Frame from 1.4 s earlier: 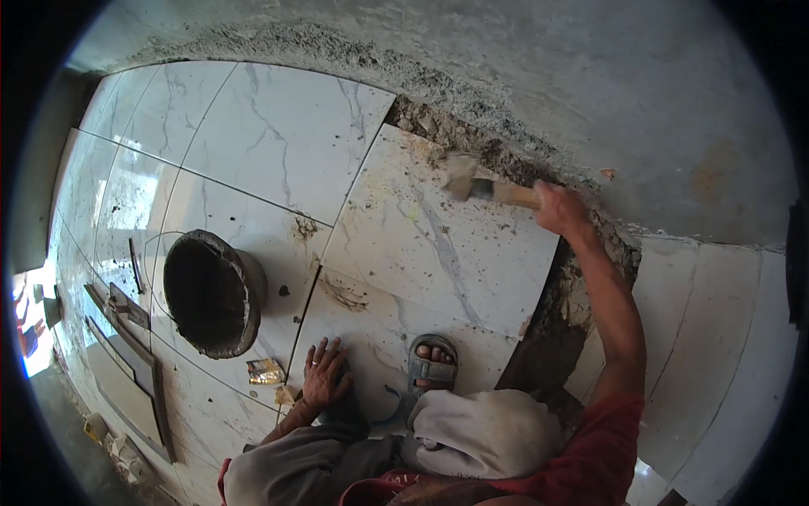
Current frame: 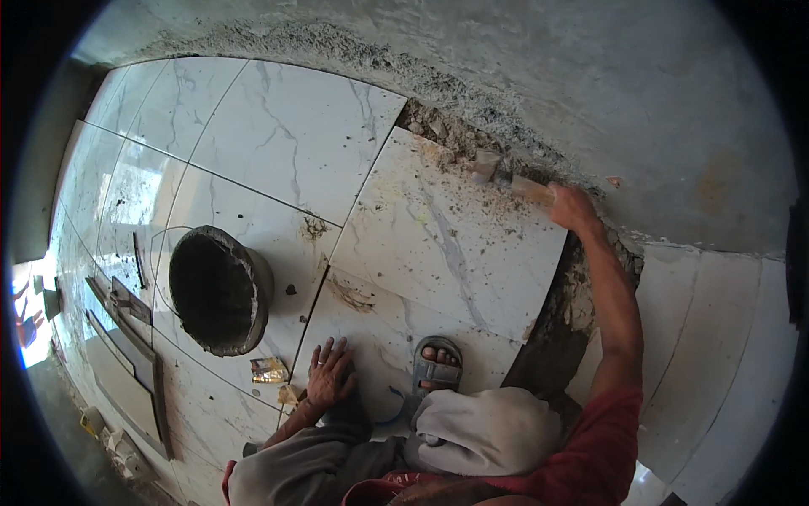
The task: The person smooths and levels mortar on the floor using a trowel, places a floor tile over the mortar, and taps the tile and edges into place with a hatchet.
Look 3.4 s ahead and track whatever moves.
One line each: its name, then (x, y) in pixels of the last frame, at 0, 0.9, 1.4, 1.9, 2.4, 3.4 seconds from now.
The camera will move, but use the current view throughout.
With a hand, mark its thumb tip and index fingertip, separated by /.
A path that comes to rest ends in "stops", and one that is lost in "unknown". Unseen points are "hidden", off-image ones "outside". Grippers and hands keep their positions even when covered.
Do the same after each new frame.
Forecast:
wooden-handled hatchet: (506, 178) (505, 164) (562, 243) (494, 303) (530, 287) (588, 241)
right hand: (558, 207)/(558, 192) (544, 203)/(545, 189) (583, 280)/(594, 265) (554, 271)/(559, 261) (592, 264)/(595, 255) (613, 270)/(615, 262)

